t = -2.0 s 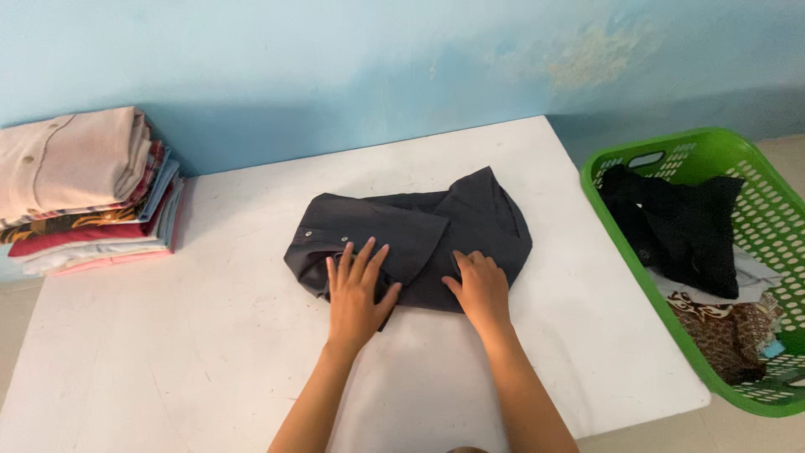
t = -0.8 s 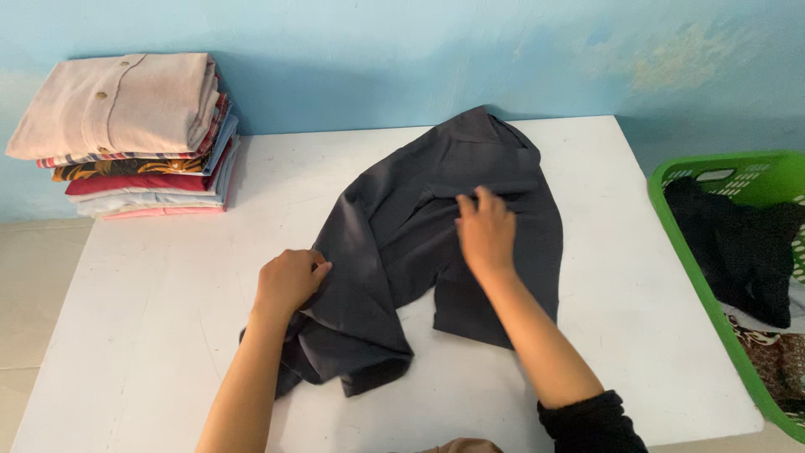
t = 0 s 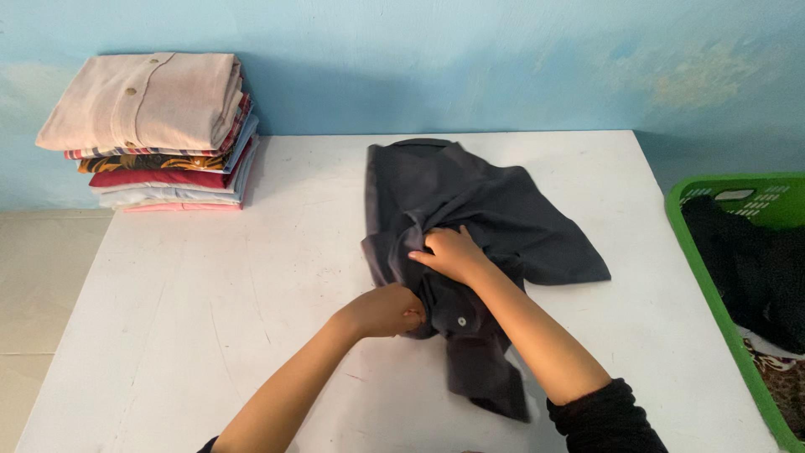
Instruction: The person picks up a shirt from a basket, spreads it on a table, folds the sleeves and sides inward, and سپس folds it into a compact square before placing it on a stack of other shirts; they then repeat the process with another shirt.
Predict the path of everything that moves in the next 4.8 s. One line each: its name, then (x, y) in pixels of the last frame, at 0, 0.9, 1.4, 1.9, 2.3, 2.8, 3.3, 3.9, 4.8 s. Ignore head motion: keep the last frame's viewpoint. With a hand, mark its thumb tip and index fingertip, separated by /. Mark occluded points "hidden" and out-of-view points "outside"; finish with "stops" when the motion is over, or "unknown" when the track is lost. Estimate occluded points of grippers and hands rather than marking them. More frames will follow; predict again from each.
dark gray button-up shirt: (465, 245) (437, 277) (422, 190) (451, 181) (444, 245) (458, 309) (453, 288) (449, 262) (456, 277)
left hand: (413, 321)/(411, 325) (304, 234)/(313, 216) (277, 130)/(276, 103) (294, 268)/(307, 239) (356, 275)/(349, 227) (331, 337)/(326, 307) (342, 189)/(334, 178) (294, 152)/(289, 152) (364, 288)/(331, 242)
right hand: (412, 257)/(431, 253) (499, 278)/(517, 245) (553, 124)/(549, 115) (579, 230)/(586, 221) (519, 231)/(515, 213) (529, 294)/(532, 278) (528, 194)/(525, 185) (541, 173)/(556, 173) (486, 272)/(511, 223)

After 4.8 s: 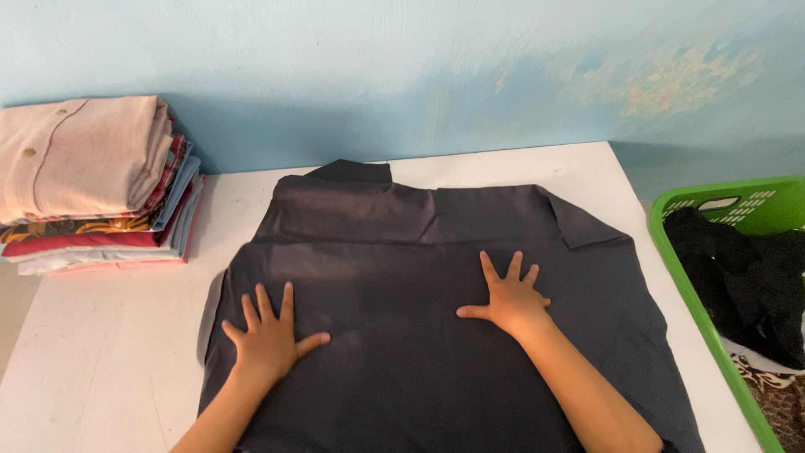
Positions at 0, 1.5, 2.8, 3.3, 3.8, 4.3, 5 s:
dark gray button-up shirt: (428, 321) (414, 252) (392, 275) (397, 265) (400, 265) stops
left hand: (326, 341)/(287, 289) (233, 352)/(224, 328) (234, 345)/(216, 315) (386, 294)/(388, 261) (381, 280)/(377, 268) (383, 279)/(377, 266) (427, 319)/(422, 275)
right hand: (459, 315)/(485, 256) (360, 246)/(370, 233) (446, 367)/(459, 324) (527, 316)/(518, 314) (579, 320)/(584, 308) (634, 269)/(627, 274) (601, 280)/(616, 275)

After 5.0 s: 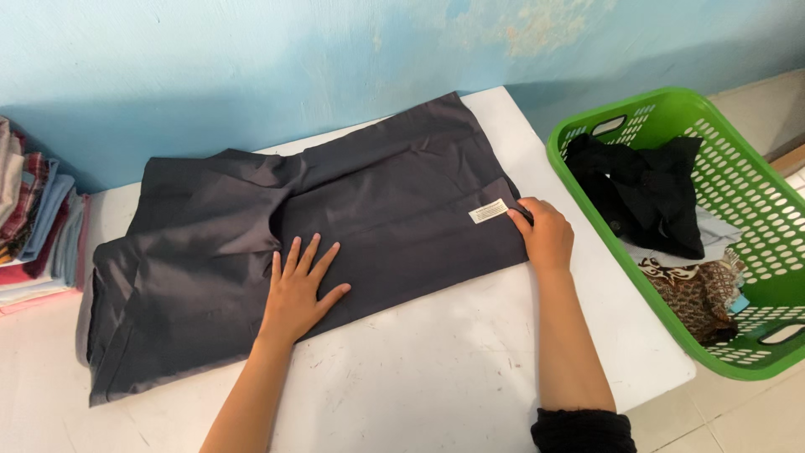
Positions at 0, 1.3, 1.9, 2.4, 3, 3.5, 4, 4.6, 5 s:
dark gray button-up shirt: (314, 245) (313, 235) (345, 265) (354, 264) (350, 264) (352, 264) (349, 263) (352, 258) (340, 261)
left hand: (350, 287)/(337, 246) (338, 293)/(338, 270) (155, 343)/(143, 342) (174, 333)/(151, 331) (167, 339)/(158, 343) (160, 353)/(148, 360) (104, 346)/(113, 358) (167, 352)/(144, 357) (189, 346)/(179, 316)
right hand: (506, 214)/(518, 207) (397, 258)/(407, 215) (366, 286)/(374, 271) (273, 233)/(277, 220) (259, 314)/(267, 285) (262, 304)/(277, 295) (273, 285)/(287, 280) (272, 281)/(288, 269) (349, 271)/(371, 268)

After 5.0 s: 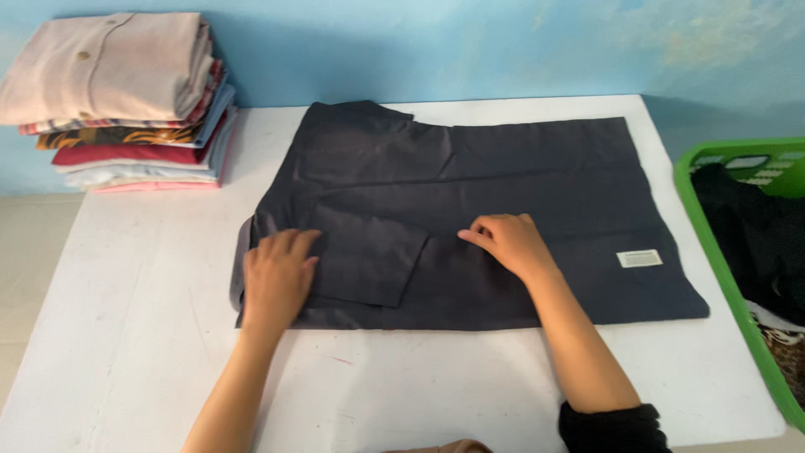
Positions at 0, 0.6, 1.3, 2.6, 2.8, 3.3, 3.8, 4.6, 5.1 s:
dark gray button-up shirt: (459, 224) (463, 220) (471, 226) (458, 246) (464, 250) (467, 265) (461, 261) (470, 282) (462, 283)
left hand: (314, 262)/(312, 233) (442, 272)/(433, 231) (474, 298)/(474, 254) (344, 281)/(320, 239) (322, 255)/(309, 235) (297, 176)/(279, 169) (275, 179)/(274, 183) (293, 244)/(291, 243) (313, 214)/(297, 224)
right hand: (462, 236)/(479, 240) (540, 227)/(560, 229) (505, 278)/(504, 247) (481, 282)/(487, 240) (485, 248)/(491, 223) (500, 163)/(491, 143) (524, 176)/(531, 170) (623, 260)/(625, 253) (433, 228)/(438, 210)

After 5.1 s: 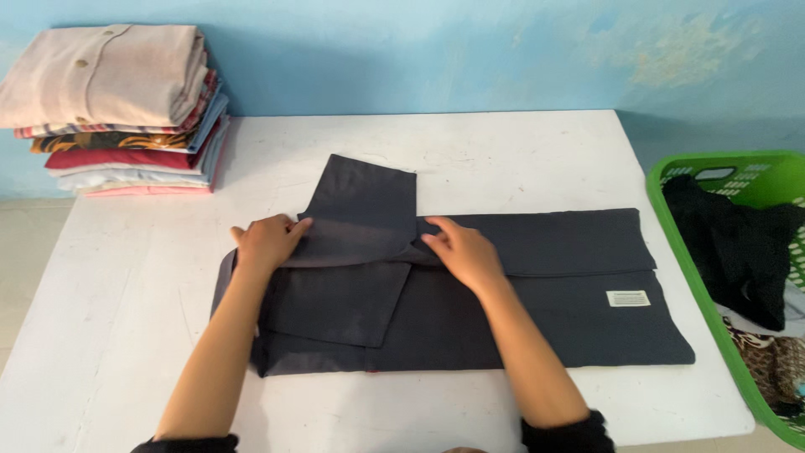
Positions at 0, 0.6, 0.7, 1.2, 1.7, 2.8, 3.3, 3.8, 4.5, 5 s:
dark gray button-up shirt: (453, 292) (451, 293) (451, 295) (449, 290) (438, 292) (434, 284) (435, 282) (436, 279) (438, 288) (429, 291)
left hand: (307, 222)/(291, 232) (303, 299)/(288, 308) (302, 306)/(288, 309) (296, 252)/(278, 226) (281, 254)/(268, 228) (429, 277)/(427, 267) (429, 275)/(426, 268) (429, 273)/(428, 267) (437, 247)/(439, 232) (462, 258)/(445, 216)
right hand: (425, 237)/(430, 220) (391, 282)/(391, 267) (396, 284)/(391, 266) (394, 294)/(386, 265) (382, 280)/(382, 253) (599, 245)/(625, 243) (615, 246)/(637, 239) (630, 238)/(638, 233) (531, 236)/(535, 217) (574, 225)/(597, 205)

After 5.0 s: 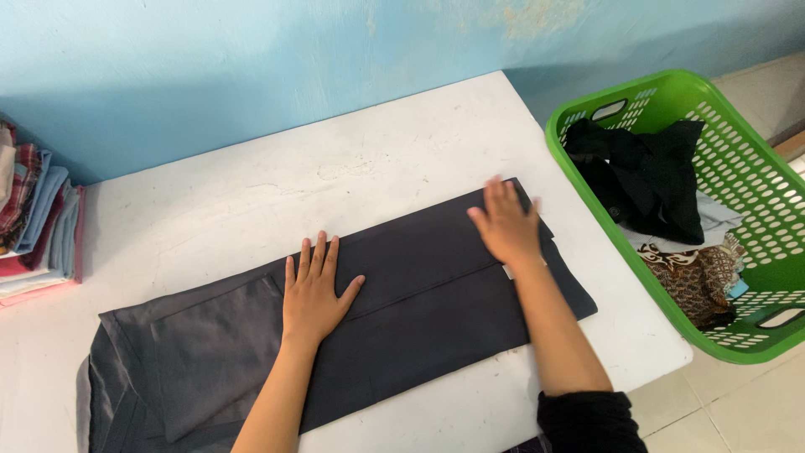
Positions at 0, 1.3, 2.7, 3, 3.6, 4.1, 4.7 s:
dark gray button-up shirt: (337, 321) (348, 327) (391, 307) (439, 297) (312, 325) (322, 322) (330, 319)
left hand: (362, 278)/(332, 237) outside (290, 339)/(285, 310) (383, 330)/(360, 280) (247, 375)/(218, 322) (278, 429)/(257, 354) (192, 278)/(191, 277)
right hand: (471, 208)/(490, 180) (192, 402)/(180, 361) (405, 282)/(409, 250) (502, 268)/(518, 242) (393, 319)/(422, 264) (410, 340)/(437, 265) (377, 221)/(392, 221)

